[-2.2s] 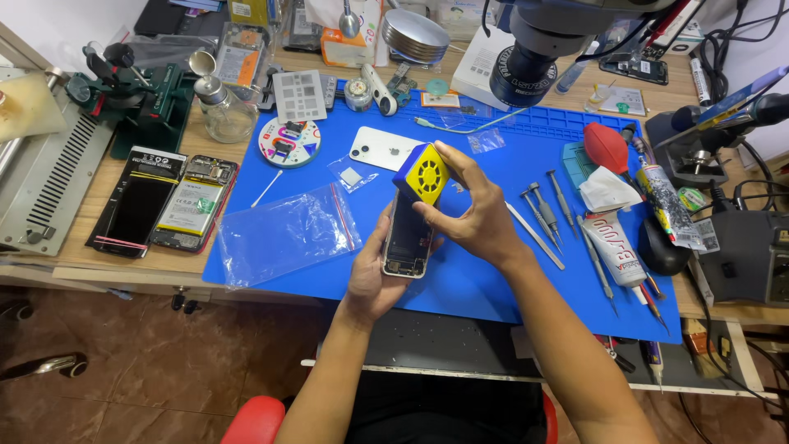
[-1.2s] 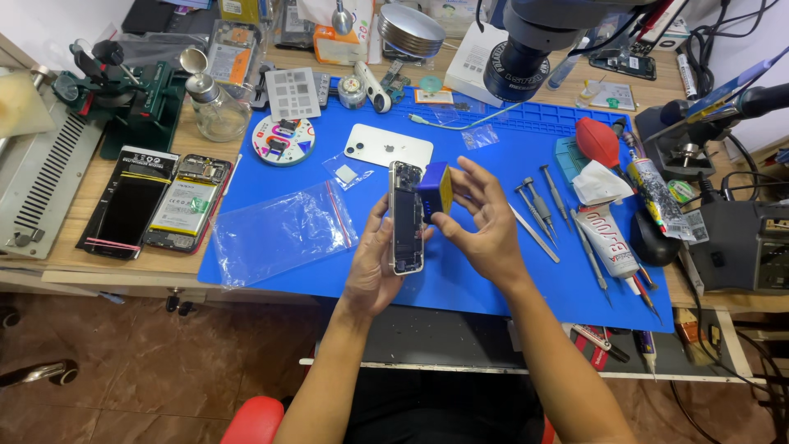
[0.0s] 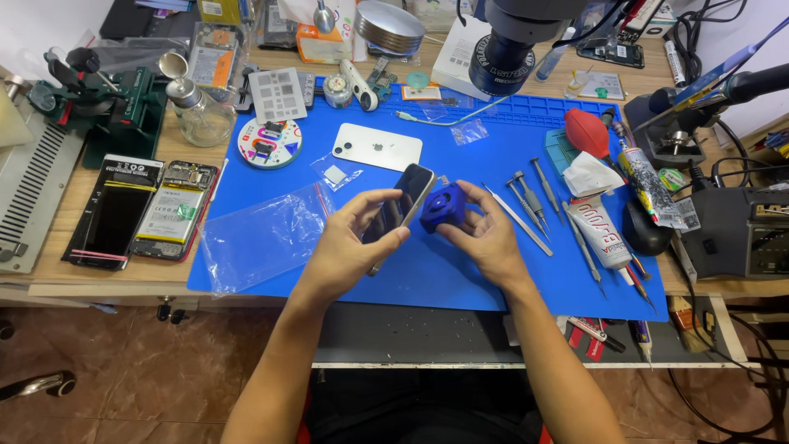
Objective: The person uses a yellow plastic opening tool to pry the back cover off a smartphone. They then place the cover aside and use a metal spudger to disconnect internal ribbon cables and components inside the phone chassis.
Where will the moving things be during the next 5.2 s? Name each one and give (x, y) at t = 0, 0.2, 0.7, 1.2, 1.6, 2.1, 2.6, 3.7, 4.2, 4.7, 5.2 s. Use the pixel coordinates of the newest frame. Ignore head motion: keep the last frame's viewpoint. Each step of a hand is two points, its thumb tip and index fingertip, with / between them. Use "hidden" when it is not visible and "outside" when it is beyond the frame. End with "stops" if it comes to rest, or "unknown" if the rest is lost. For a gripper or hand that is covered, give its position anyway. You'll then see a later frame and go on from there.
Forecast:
smartphone with back cover removed: (397, 215) (396, 217) (401, 225) (408, 231) (408, 235) (409, 236) (406, 231) stops
small blue and yellow fan: (444, 208) (448, 209) (452, 213) (453, 216) (451, 216) (450, 219) (436, 234) (439, 238) stops
left hand: (410, 235)/(402, 190) (405, 236)/(399, 191) (409, 244)/(405, 201) (418, 251)/(415, 211) (418, 254)/(416, 212) (417, 256)/(415, 214) (415, 251)/(411, 212) (419, 261)/(412, 214) (406, 256)/(405, 214) (416, 261)/(413, 217) (413, 254)/(407, 207)
right hand: (435, 230)/(456, 183) (453, 215)/(465, 175) (452, 231)/(462, 181) (448, 243)/(465, 187) (447, 242)/(468, 185) (441, 246)/(466, 190) (425, 261)/(449, 195) (422, 263)/(469, 194) (462, 242)/(485, 203) (480, 238)/(485, 220) (433, 260)/(445, 190)

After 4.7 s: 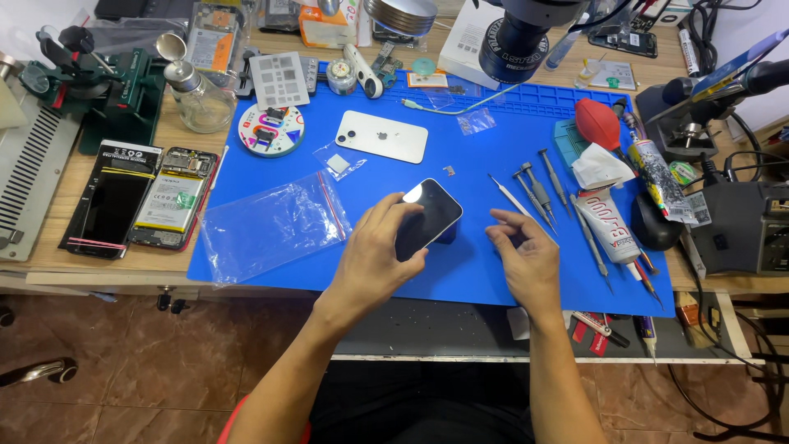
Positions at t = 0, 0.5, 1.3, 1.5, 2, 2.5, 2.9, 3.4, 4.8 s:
smartphone with back cover removed: (418, 221) (414, 218) (409, 201) (409, 201) (400, 202) (402, 205) (399, 206) (389, 201) (391, 201)
small blue and yellow fan: (449, 231) (451, 226) (474, 190) (461, 197) (449, 206) (432, 208) (428, 209) (413, 199) (417, 197)
left hand: (423, 253)/(420, 207) (420, 246)/(415, 197) (386, 192)/(418, 171) (396, 197)/(415, 167) (420, 220)/(408, 173) (427, 236)/(403, 174) (425, 237)/(402, 177) (416, 222)/(391, 173) (417, 224)/(393, 170)
right hand: (488, 230)/(493, 211) (439, 252)/(453, 180) (477, 190)/(489, 154) (470, 195)/(473, 162) (456, 204)/(460, 168) (433, 213)/(449, 164) (430, 215)/(448, 166) (480, 182)/(466, 164) (417, 229)/(427, 182)

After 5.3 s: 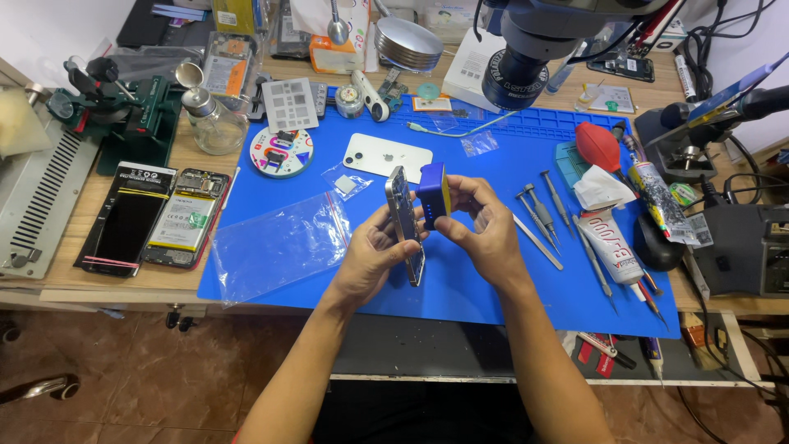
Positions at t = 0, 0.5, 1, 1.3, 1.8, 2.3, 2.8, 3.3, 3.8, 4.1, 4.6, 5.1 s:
small blue and yellow fan: (434, 195) (426, 189) (430, 185) (428, 184) (430, 183) (427, 186) (421, 213) (430, 255) (439, 227) (437, 197) (427, 181) (423, 182)
left hand: (421, 248)/(412, 197) (421, 245)/(419, 199) (415, 242)/(418, 205) (416, 242)/(418, 205) (411, 240)/(416, 202) (410, 240)/(417, 204) (404, 230)/(414, 194) (391, 231)/(407, 202) (395, 232)/(411, 207) (400, 235)/(416, 212) stops
right hand: (430, 222)/(443, 181) (421, 219)/(435, 174) (426, 210)/(442, 171) (422, 213)/(439, 169) (425, 211)/(442, 167) (420, 218)/(437, 170) (413, 248)/(429, 196) (425, 289)/(440, 237) (431, 258)/(448, 210) (428, 226)/(447, 180) (419, 211)/(440, 161) (415, 215)/(435, 159)

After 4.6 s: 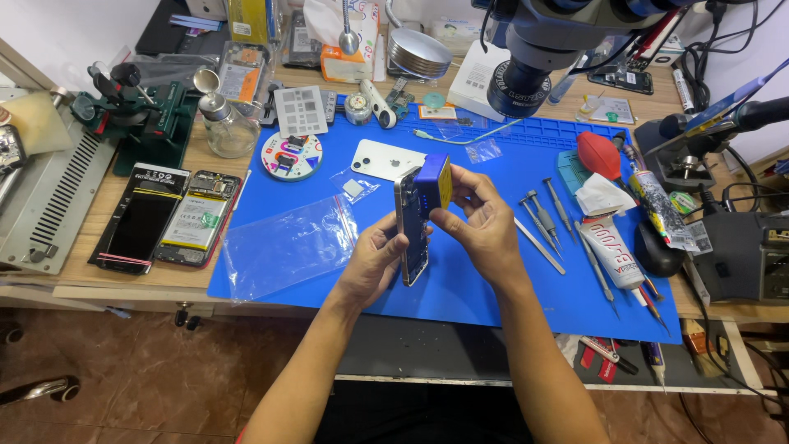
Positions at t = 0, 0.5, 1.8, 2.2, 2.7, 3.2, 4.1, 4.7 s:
smartphone with back cover removed: (412, 227) (413, 228) (395, 214) (394, 213) (398, 216) (400, 219) (405, 224) (405, 225)
small blue and yellow fan: (434, 185) (430, 185) (431, 249) (425, 250) (423, 234) (422, 209) (424, 183) (424, 181)
left hand: (408, 235)/(424, 221) (408, 237)/(423, 218) (386, 220)/(404, 200) (388, 222)/(406, 201) (393, 224)/(411, 201) (400, 225)/(415, 217) (402, 226)/(420, 208) (401, 225)/(421, 206)
right hand: (426, 213)/(447, 166) (422, 216)/(442, 164) (425, 280)/(442, 231) (417, 282)/(436, 232) (416, 267)/(436, 215) (414, 242)/(437, 190) (414, 213)/(439, 165) (414, 210)/(439, 162)

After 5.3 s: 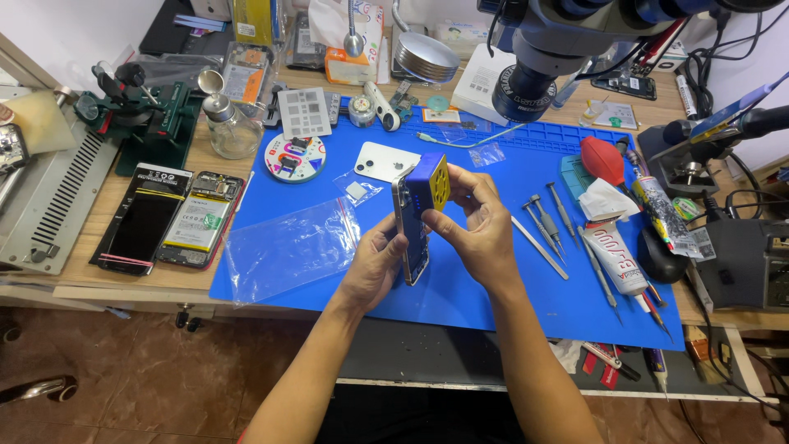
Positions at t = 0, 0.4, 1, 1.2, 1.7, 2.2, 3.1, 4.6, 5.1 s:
smartphone with back cover removed: (411, 228) (410, 229) (411, 227) (409, 229) (408, 225) (403, 221) (397, 217) (408, 230) (407, 230)
small blue and yellow fan: (429, 185) (430, 184) (429, 183) (430, 186) (436, 199) (436, 233) (433, 256) (419, 189) (418, 189)
left hand: (408, 231)/(426, 209) (406, 234)/(422, 209) (407, 231)/(424, 208) (404, 239)/(420, 218) (400, 235)/(417, 220) (396, 229)/(415, 210) (391, 225)/(409, 203) (408, 237)/(421, 210) (408, 236)/(420, 206)
right hand: (419, 214)/(444, 165) (419, 214)/(444, 165) (420, 212)/(445, 164) (423, 213)/(447, 166) (429, 223)/(451, 182) (428, 260)/(449, 216) (429, 287)/(444, 236) (411, 220)/(435, 170) (411, 218)/(435, 168)

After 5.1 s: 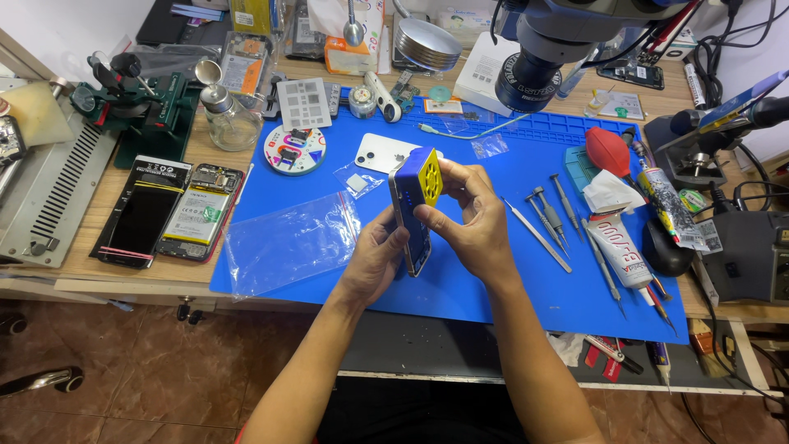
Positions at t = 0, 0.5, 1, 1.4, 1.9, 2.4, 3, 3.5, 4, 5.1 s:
small blue and yellow fan: (420, 180) (423, 177) (426, 175) (430, 176) (434, 220) (441, 245) (430, 246) (429, 222) (424, 183) (431, 188)
left hand: (409, 228)/(423, 198) (408, 228)/(421, 200) (408, 226)/(424, 198) (404, 223)/(422, 201) (398, 220)/(417, 205) (393, 221)/(410, 196) (398, 221)/(412, 195) (406, 225)/(417, 193) (410, 230)/(422, 198) (403, 226)/(420, 200)
right hand: (413, 210)/(438, 159) (416, 207)/(440, 158) (419, 203)/(442, 156) (422, 203)/(446, 158) (427, 248)/(448, 203) (434, 274)/(453, 228) (424, 277)/(444, 229) (420, 253)/(442, 202) (414, 216)/(439, 165) (422, 216)/(445, 170)

